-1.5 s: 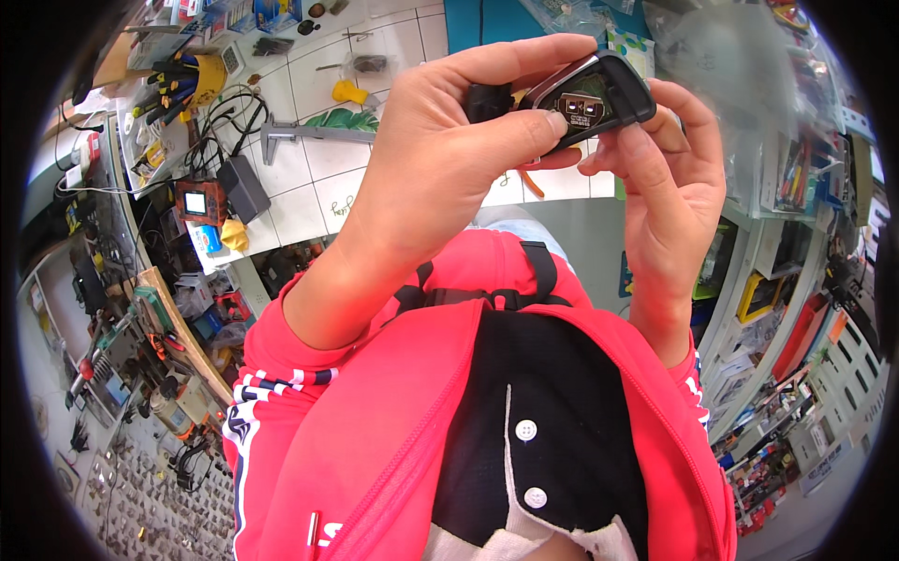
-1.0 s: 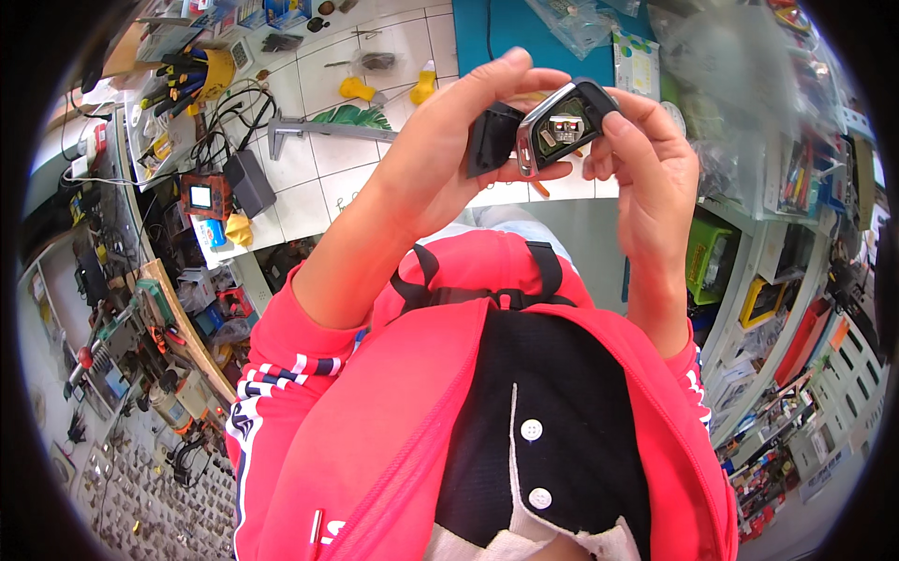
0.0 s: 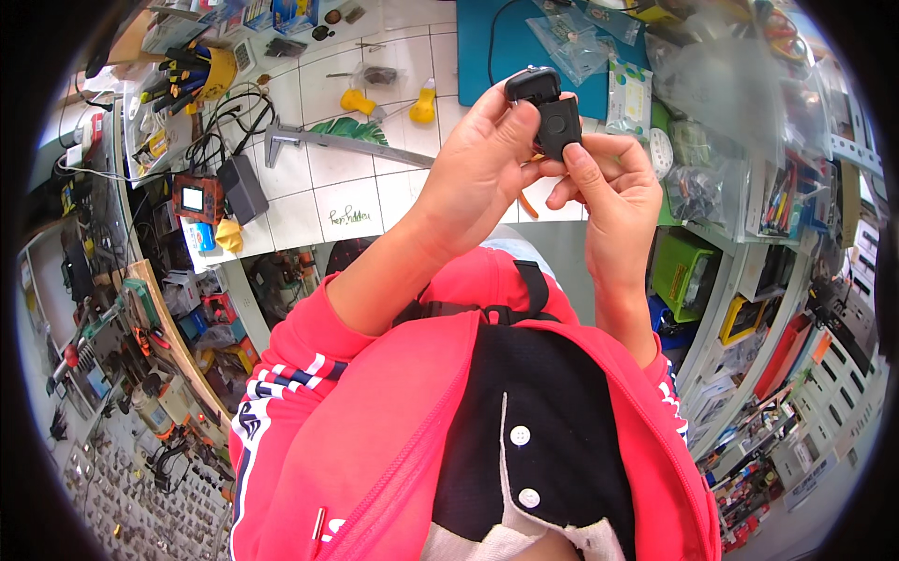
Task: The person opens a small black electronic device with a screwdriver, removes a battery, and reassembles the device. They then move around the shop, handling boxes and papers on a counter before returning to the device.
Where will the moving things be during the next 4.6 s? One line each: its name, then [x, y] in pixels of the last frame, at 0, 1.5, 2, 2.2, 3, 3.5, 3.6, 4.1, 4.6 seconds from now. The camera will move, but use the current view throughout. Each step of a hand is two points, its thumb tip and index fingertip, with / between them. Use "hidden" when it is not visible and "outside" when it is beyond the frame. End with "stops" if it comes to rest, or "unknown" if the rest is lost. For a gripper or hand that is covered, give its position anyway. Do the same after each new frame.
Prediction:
black car key fob: [532, 87] [545, 165] [550, 151] [560, 145] [558, 163] [569, 174] [568, 163] [555, 172] [572, 206]
black key fob back cover: [558, 126] [538, 172] [543, 165] [558, 156] [552, 169] [567, 180] [571, 172] hidden hidden
left hand: [531, 105]/[549, 85] [553, 195]/[553, 145] [551, 153]/[556, 149] [554, 145]/[567, 141] [545, 151]/[564, 158] [560, 169]/[574, 159] [566, 167]/[577, 154] [554, 171]/[557, 161] [552, 201]/[561, 180]
right hand: [571, 146]/[576, 141] [560, 173]/[553, 174] [561, 161]/[550, 157] [577, 152]/[565, 146] [561, 165]/[551, 136] [578, 168]/[557, 134] [599, 156]/[568, 130] [570, 166]/[560, 151] [551, 200]/[556, 166]

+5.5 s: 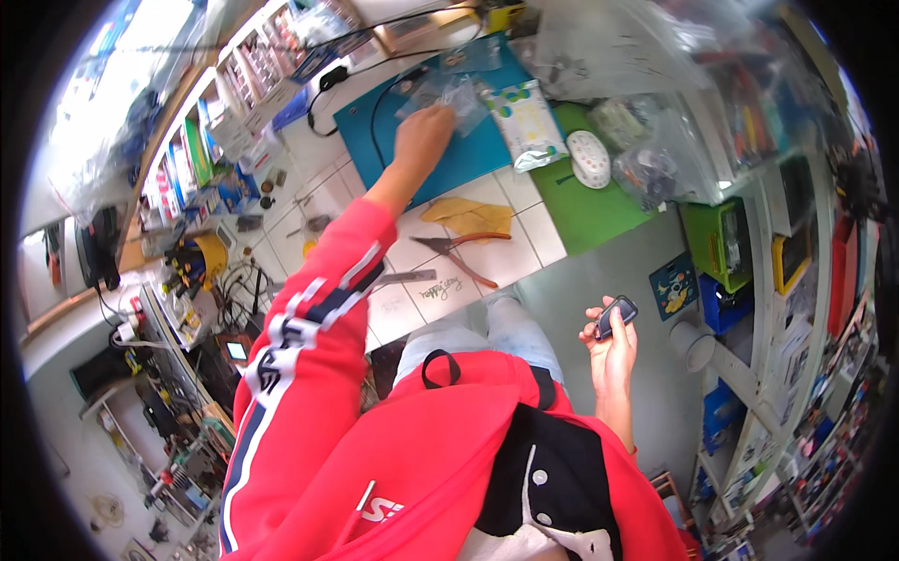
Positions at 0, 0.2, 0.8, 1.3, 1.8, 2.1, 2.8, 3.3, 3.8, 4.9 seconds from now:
black car key fob: [615, 317] [603, 301] [642, 438] [679, 528] [700, 514] [708, 507] [742, 506] hidden hidden outside
small clear plastic bag: [452, 104] [528, 205] [662, 434] [694, 522] [709, 518] [715, 516] [748, 511] [761, 506] [748, 513] outside
left hand: [451, 123]/[452, 118] [524, 211]/[522, 207] [647, 424]/[657, 426] [694, 506]/[695, 506] [700, 513]/[696, 513] [711, 513]/[708, 513] [743, 506]/[746, 504] [756, 500]/[758, 502] [744, 509]/[745, 511] outside
right hand: [616, 306]/[604, 297] [599, 308]/[590, 292] [643, 432]/[642, 429] [674, 526]/[687, 527] [698, 521]/[704, 519] [703, 525]/[712, 524] [740, 508]/[741, 508] [753, 503]/[754, 503] [741, 512]/[741, 513] outside

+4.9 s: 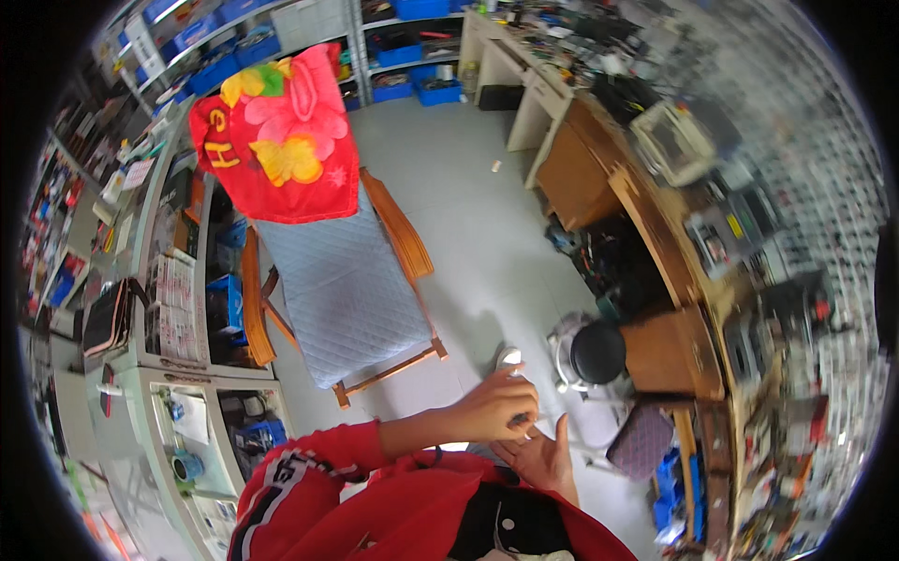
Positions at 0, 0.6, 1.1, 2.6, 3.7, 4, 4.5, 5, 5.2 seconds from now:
black car key fob: [520, 419] [525, 144] [450, 43] [141, 124] [68, 220] [62, 221] [58, 222] [47, 244] [44, 259]
small clear plastic bag: [523, 424] [527, 145] [450, 43] [141, 123] [69, 218] [63, 221] [58, 222] [47, 245] [44, 259]
white padded envelope: hidden hidden hidden hidden [57, 257] [57, 257] [51, 246] [53, 234] [53, 234]
left hand: [524, 422]/[523, 420] [420, 208]/[408, 205] [334, 53]/[327, 56] [160, 95]/[160, 98] [65, 250]/[67, 253] [58, 268]/[61, 275] [53, 256]/[54, 255] [56, 246]/[58, 244] [51, 286]/[53, 286]
right hand: [567, 411]/[518, 409] [531, 139]/[524, 140] [457, 31]/[439, 40] [141, 121]/[138, 126] [68, 217]/[68, 221] [62, 220]/[62, 223] [57, 222]/[59, 222] [46, 244]/[49, 242] [43, 256]/[45, 258]

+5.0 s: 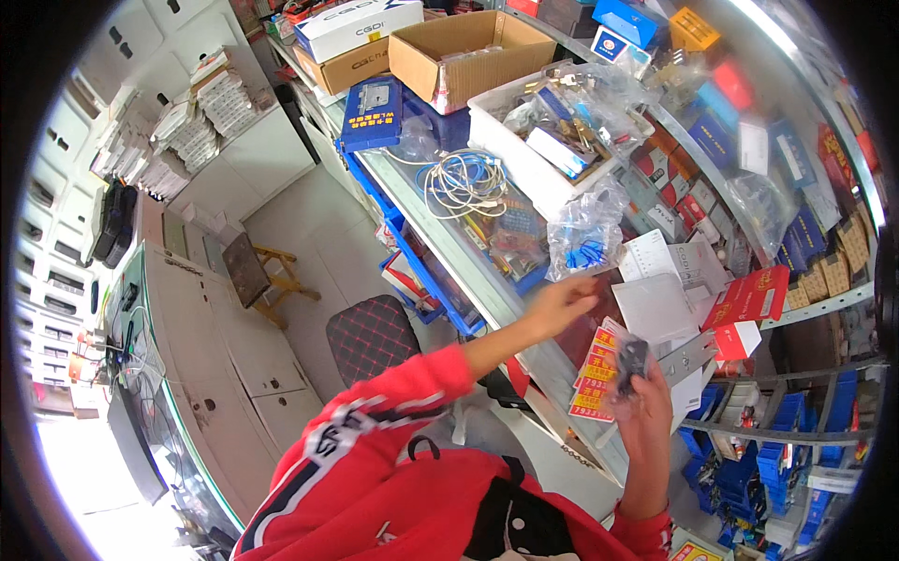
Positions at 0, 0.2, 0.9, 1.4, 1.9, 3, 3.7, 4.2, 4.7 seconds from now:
black car key fob: [631, 365] [533, 292] hidden hidden hidden hidden hidden hidden hidden
small clear plastic bag: [627, 376] [534, 298] hidden hidden hidden hidden hidden hidden hidden
white padded envelope: [655, 309] [655, 309] [655, 309] [647, 306] [647, 337] outside outside outside outside
left hand: [590, 302]/[587, 281] [427, 331]/[432, 324] [362, 334]/[367, 327] [402, 307]/[407, 303] [468, 320]/[488, 317] outside outside outside outside
right hand: [635, 374]/[630, 344] [550, 297]/[533, 273] [619, 180]/[607, 162] [649, 312]/[678, 287] [672, 376]/[677, 377] outside outside outside outside

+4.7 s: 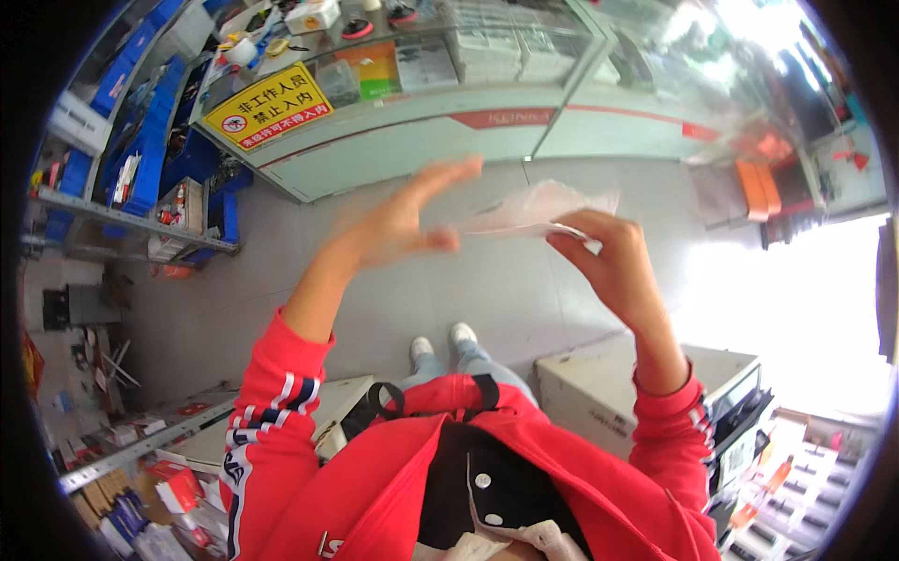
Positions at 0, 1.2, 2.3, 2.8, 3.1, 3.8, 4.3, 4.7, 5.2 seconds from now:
white padded envelope: [541, 210] [149, 272] [140, 264] hidden hidden hidden hidden hidden hidden
long slotted metal plate: [242, 524] [242, 524] [242, 524] [242, 524] [242, 524] [247, 518] [213, 523] [309, 549] outside
long white printed sheet: [252, 542] [252, 542] [252, 542] [252, 542] [252, 542] [252, 542] [252, 542] [250, 533] [230, 516]
left hand: [473, 238]/[482, 159] [190, 382]/[182, 387] [177, 319]/[181, 314] [256, 266]/[263, 264] [293, 302]/[299, 302] [221, 476]/[226, 501] [210, 515]/[217, 519] [295, 556]/[302, 552] outside
right hand: [554, 243]/[553, 230] [150, 267]/[147, 261] [176, 290]/[177, 287] [195, 302]/[197, 304] [160, 391]/[164, 397] [210, 484]/[211, 508] [213, 495]/[200, 488] [237, 531]/[223, 528] [212, 517]/[207, 513]

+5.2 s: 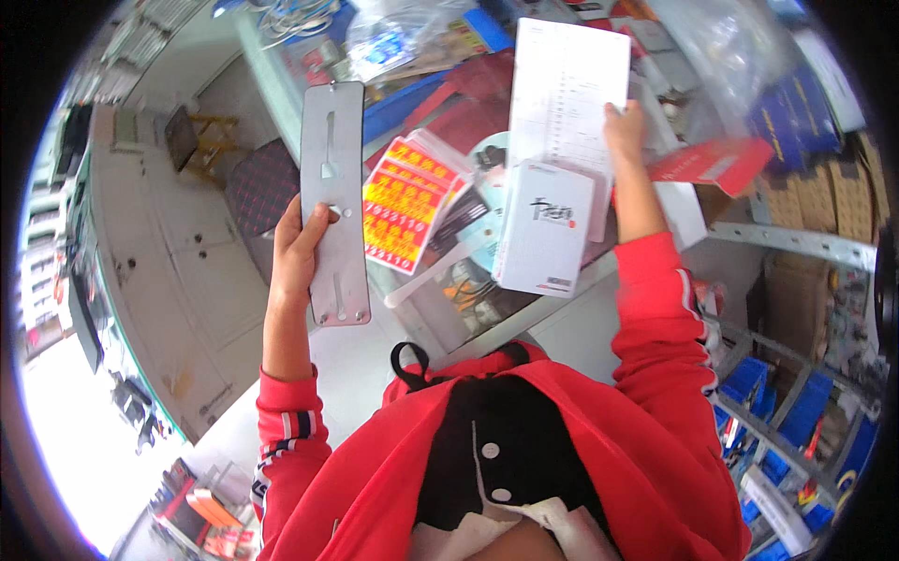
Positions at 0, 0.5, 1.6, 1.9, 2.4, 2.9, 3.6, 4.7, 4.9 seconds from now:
long slotted metal plate: [334, 203] [448, 169] [573, 225] [531, 218] [501, 242] [467, 324] [484, 303] stops
white tin box with calligraphy: [545, 229] [545, 229] [545, 229] [545, 229] [531, 234] [461, 316] [494, 311] stops
long white printed sheet: [567, 112] [593, 112] [598, 126] [598, 126] [598, 126] [598, 126] [599, 134] [573, 138] [573, 133]
open red and white cardboard box: [695, 189] [695, 189] [695, 189] [695, 189] [695, 189] [695, 189] [695, 189] [668, 350] [665, 349]
left hand: [324, 202]/[332, 196] [440, 154]/[450, 153] [572, 223]/[566, 231] [506, 230]/[492, 210] [485, 265]/[462, 215] [455, 354]/[445, 347] [555, 138]/[541, 104] [556, 106]/[551, 74] [547, 98]/[542, 66]
right hand: [603, 102]/[614, 102] [640, 124]/[648, 123] [576, 266]/[568, 238] [554, 237]/[561, 220] [528, 273]/[557, 239] [486, 308]/[461, 275] [702, 229]/[706, 223] [665, 367]/[662, 355] [660, 367]/[656, 355]

